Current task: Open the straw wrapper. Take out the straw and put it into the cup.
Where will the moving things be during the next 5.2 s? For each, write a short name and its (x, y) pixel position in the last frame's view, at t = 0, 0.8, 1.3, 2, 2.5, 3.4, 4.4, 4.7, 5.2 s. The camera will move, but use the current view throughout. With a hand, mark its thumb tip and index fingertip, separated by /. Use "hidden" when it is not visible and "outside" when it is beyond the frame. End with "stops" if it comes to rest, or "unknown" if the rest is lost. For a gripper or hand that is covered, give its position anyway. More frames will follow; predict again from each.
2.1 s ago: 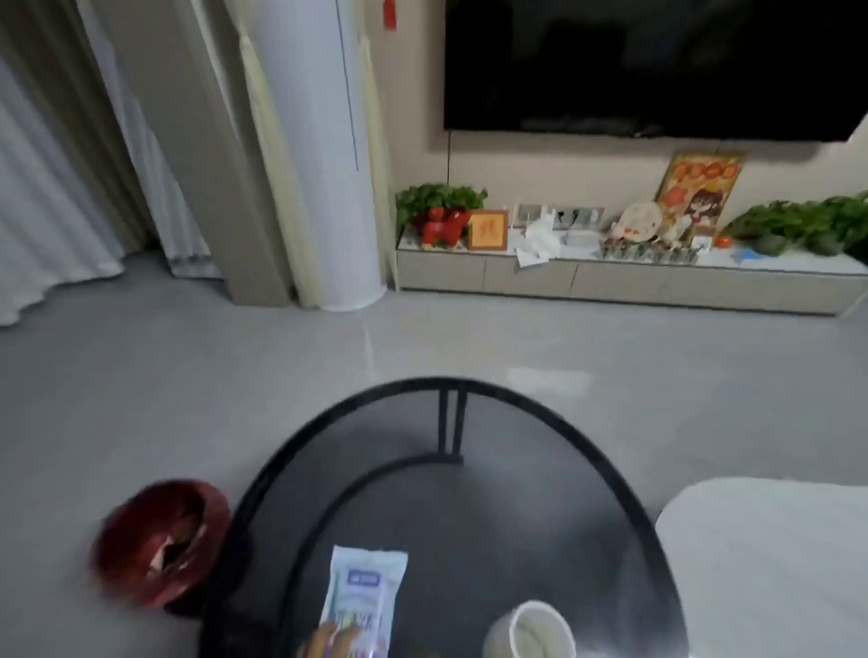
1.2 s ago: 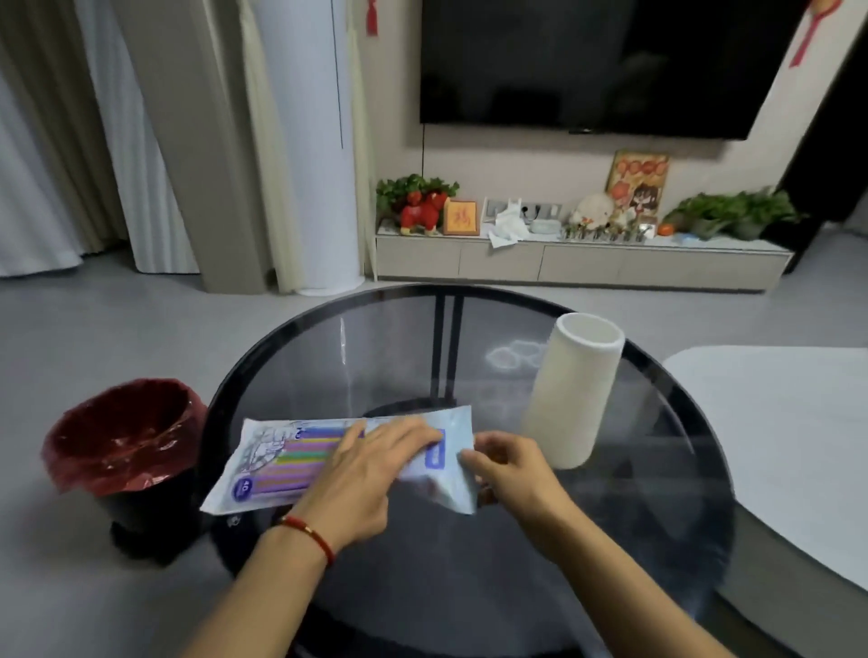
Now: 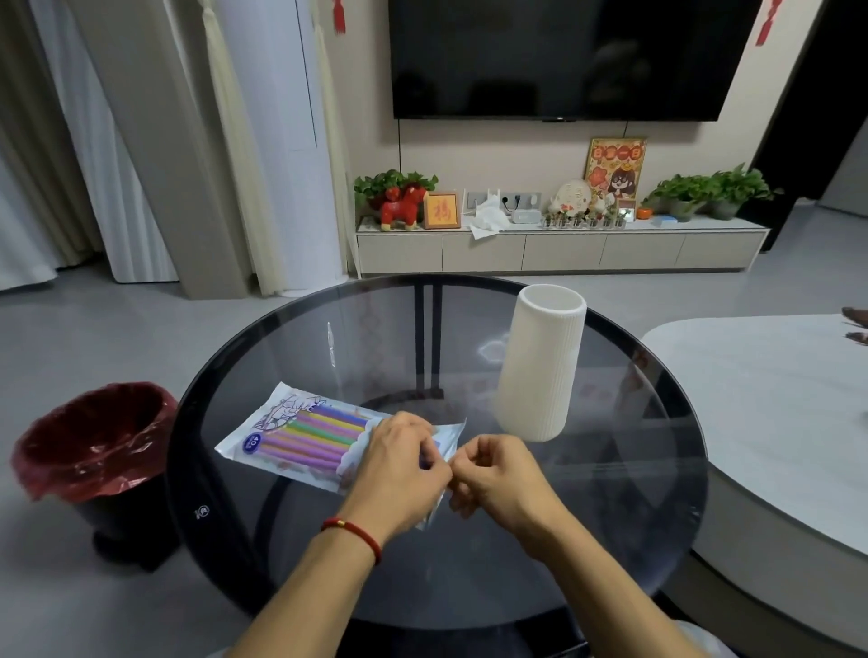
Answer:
plastic straw packet: (342, 445) (352, 442) (328, 450) (316, 463) (308, 467) (282, 479) (264, 497) (272, 492) (277, 494)
bunch of green, blue and orange straws: hidden hidden hidden (357, 461) (370, 460) (441, 454) (560, 433) (661, 377) (613, 375)
left hand: (436, 454)/(436, 461) (454, 447)/(435, 447) (422, 486)/(426, 419) (406, 490)/(411, 431) (410, 484)/(403, 419) (420, 502)/(392, 419) (460, 466)/(448, 462) (465, 480)/(459, 469) (475, 478)/(474, 463)
right hand: (453, 467)/(450, 479) (461, 447)/(467, 441) (438, 462)/(429, 447) (457, 460)/(448, 456) (454, 457)/(450, 442) (516, 433)/(517, 432) (522, 421)/(528, 435) (602, 377)/(593, 405) (569, 387)/(571, 414)

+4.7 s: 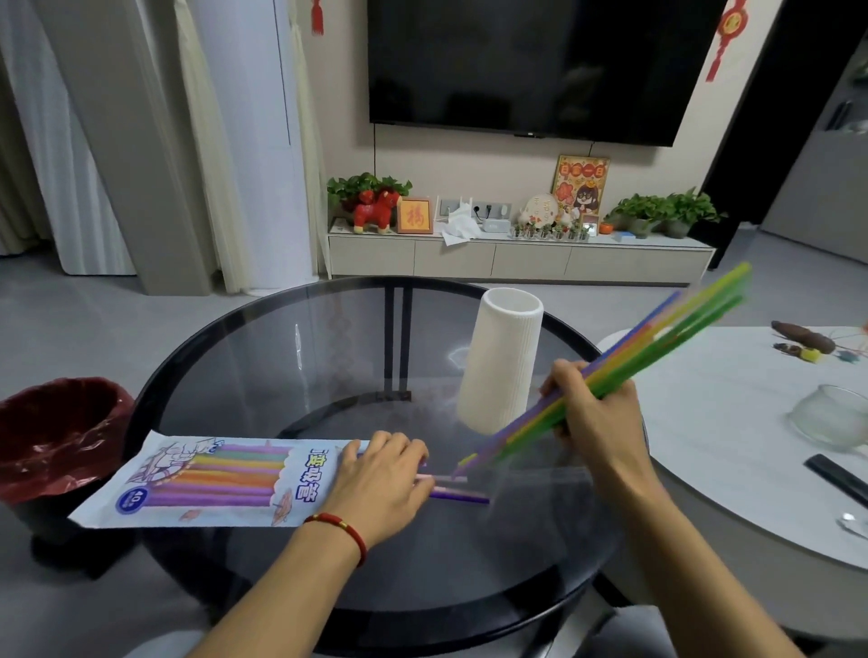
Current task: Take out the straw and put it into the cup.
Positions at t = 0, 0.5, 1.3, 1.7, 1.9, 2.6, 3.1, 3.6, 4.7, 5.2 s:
plastic straw packet: (237, 482) (242, 485) (240, 487) (236, 486) (235, 485) (250, 483) (261, 477) (254, 478) (237, 493) (226, 498)
bunch of green, blue and orange straws: (604, 373) (564, 372) (653, 348) (625, 224) (580, 230) (507, 338) stops
bunch of purple and pink straws: (346, 491) (346, 491) (346, 491) (346, 491) (346, 491) (346, 491) (328, 476) (332, 478) (486, 441) (623, 424)
left hand: (428, 470)/(423, 460) (437, 468)/(437, 455) (436, 445)/(445, 419) (425, 434)/(435, 401) (422, 432)/(433, 400) (410, 538)/(397, 419) (394, 521)/(397, 416) (389, 518)/(400, 422) (429, 457)/(416, 457) (420, 473)/(415, 469)
right hand: (553, 373)/(545, 398) (525, 382)/(526, 408) (556, 352)/(561, 376) (546, 261)/(544, 279) (520, 283)/(517, 298) (577, 339)/(568, 343) (399, 483)/(415, 463) (420, 477)/(433, 475) (483, 442)/(481, 483) (597, 403)/(580, 426)

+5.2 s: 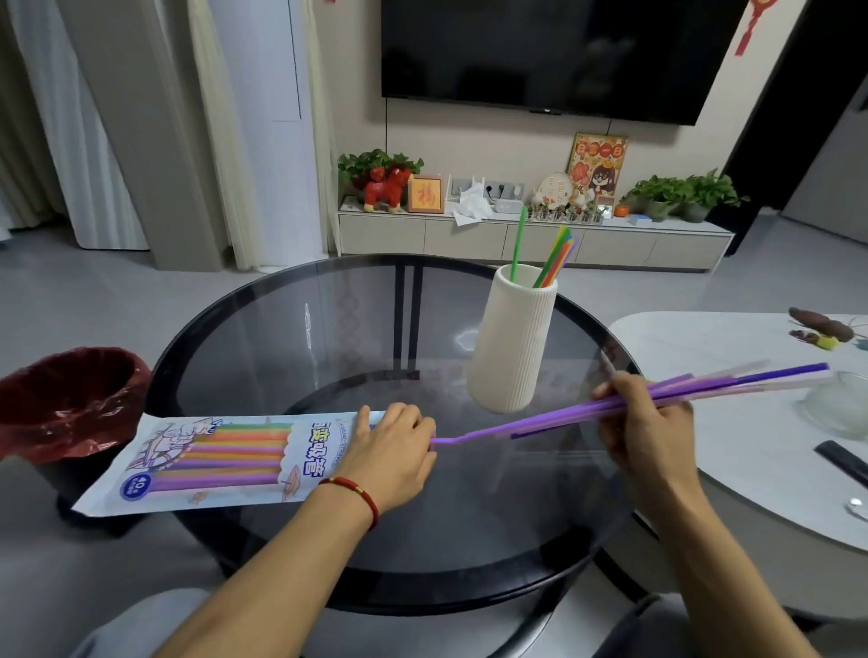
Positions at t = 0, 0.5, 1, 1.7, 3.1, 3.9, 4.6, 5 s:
plastic straw packet: (244, 461) (243, 461) (244, 460) (244, 460) (245, 465) (274, 450) (250, 453) (251, 454)
bunch of purple and pink straws: (637, 399) (567, 372) (548, 362) (616, 362) (516, 317) stops
bunch of yellow, orange, teal and purple straws: hidden hidden hidden hidden hidden (342, 447) (428, 430) (449, 421)
left hand: (431, 445)/(426, 441) (437, 451)/(444, 426) (491, 459)/(503, 435) (470, 421)/(485, 408) (428, 476)/(408, 389) (412, 488)/(424, 393) (427, 438)/(414, 436) (429, 430)/(418, 431)
right hand: (610, 379)/(593, 401) (539, 370)/(541, 394) (518, 368)/(526, 388) (547, 362)/(543, 392) (546, 231)/(569, 186) (442, 446)/(440, 439) (512, 414)/(507, 410) (476, 425)/(472, 404)

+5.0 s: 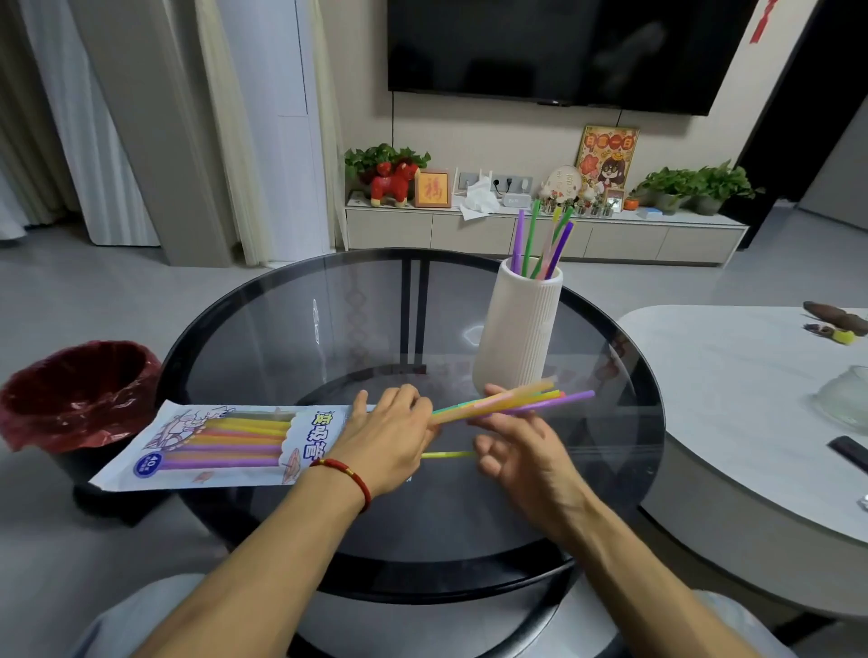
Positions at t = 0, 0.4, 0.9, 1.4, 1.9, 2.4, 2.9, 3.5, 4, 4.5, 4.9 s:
plastic straw packet: (258, 445) (260, 453) (254, 450) (251, 451) (246, 451) (246, 453) (248, 451) (272, 456) (302, 376) (307, 419) (284, 431)
bunch of yellow, orange, teal and purple straws: (454, 414) (528, 409) (564, 337) (562, 367) (699, 213) (551, 221) (525, 305) stops
bunch of mostly yellow straws: hidden hidden hidden hidden hidden hidden hidden hidden (334, 396) (354, 431) (412, 428)
left hand: (433, 422)/(423, 424) (451, 444)/(438, 437) (446, 448)/(441, 426) (449, 446)/(446, 423) (448, 414)/(454, 393) (447, 417)/(455, 394) (434, 422)/(438, 391) (399, 490)/(409, 403) (388, 456)/(453, 372) (392, 469)/(440, 371) (365, 469)/(415, 373)
right hand: (481, 417)/(477, 397) (483, 396)/(481, 410) (529, 348)/(537, 369) (516, 396)/(522, 415) (600, 219)/(588, 238) (524, 224)/(542, 229) (531, 229)/(533, 198) (463, 439)/(466, 453) (448, 424)/(435, 436) (451, 427)/(451, 419) (490, 422)/(491, 420)

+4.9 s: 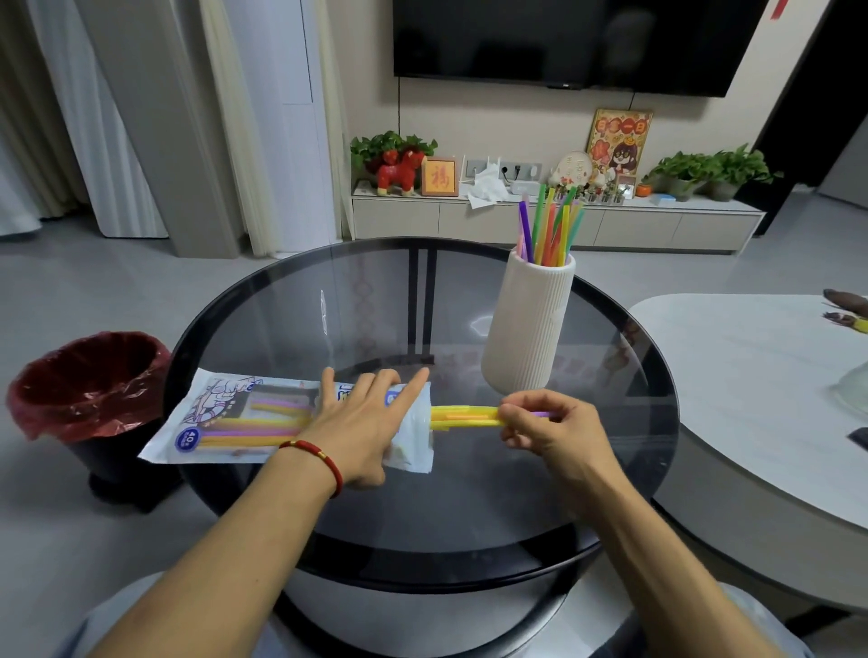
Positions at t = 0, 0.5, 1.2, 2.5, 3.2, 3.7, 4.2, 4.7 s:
plastic straw packet: (292, 421) (274, 425) (275, 428) (270, 427) (269, 427) (280, 429) (305, 349) (306, 410)
bunch of mostly yellow straws: (420, 418) (500, 403) (584, 314) (602, 176) (540, 285) (537, 292) stops
bunch of orange, purple, yellow and blue straws: hidden hidden hidden hidden hidden hidden (344, 377) (375, 426)
left hand: (373, 459)/(423, 363) (441, 420)/(436, 416) (446, 435)/(445, 413) (451, 405)/(460, 355) (447, 408)/(451, 355) (399, 491)/(418, 385) (403, 435)/(472, 349) (403, 450)/(443, 353)
right hand: (499, 413)/(501, 410) (579, 375)/(580, 377) (537, 322)/(542, 339) (555, 205)/(563, 232) (535, 202)/(540, 178) (499, 351)/(489, 359) (472, 427)/(440, 437) (474, 414)/(468, 413)

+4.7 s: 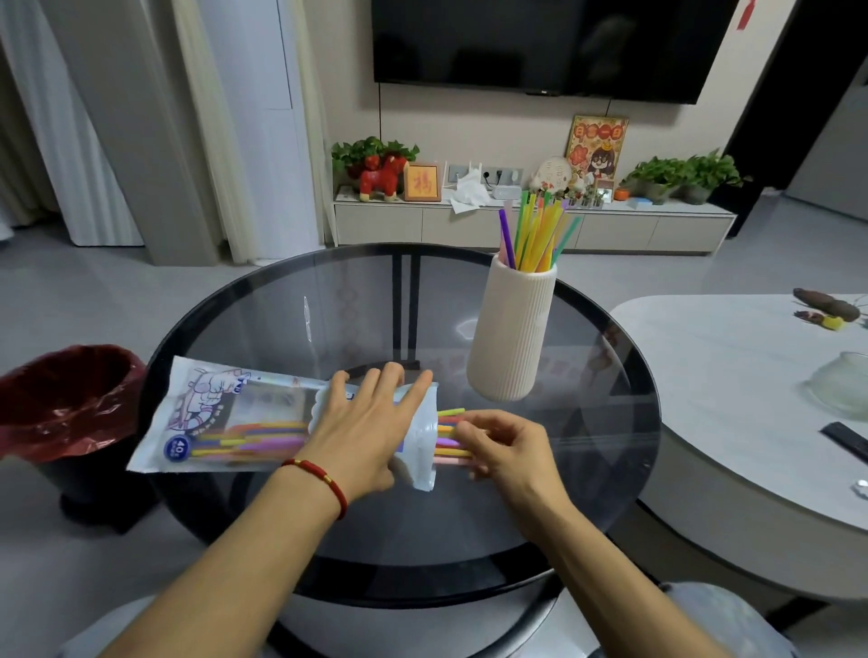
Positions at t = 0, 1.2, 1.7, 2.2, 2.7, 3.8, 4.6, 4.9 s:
plastic straw packet: (287, 423) (264, 441) (275, 434) (262, 434) stops
bunch of orange, purple, yellow and blue straws: (359, 437) (439, 421) (504, 425) (558, 348) (666, 290) (572, 185) (519, 290) (518, 297)
left hand: (388, 461)/(427, 362) (423, 433)/(417, 423) (431, 443)/(430, 430) (428, 443)/(424, 435) (443, 425)/(448, 397) (446, 415)/(452, 376) (441, 413)/(451, 390) (444, 436)/(441, 385)
right hand: (460, 422)/(454, 421) (554, 370)/(532, 381) (497, 394)/(484, 413) (528, 348)/(537, 351) (601, 274)/(583, 303) (520, 185)/(564, 164) (525, 208)/(526, 171) (517, 222)/(519, 180)

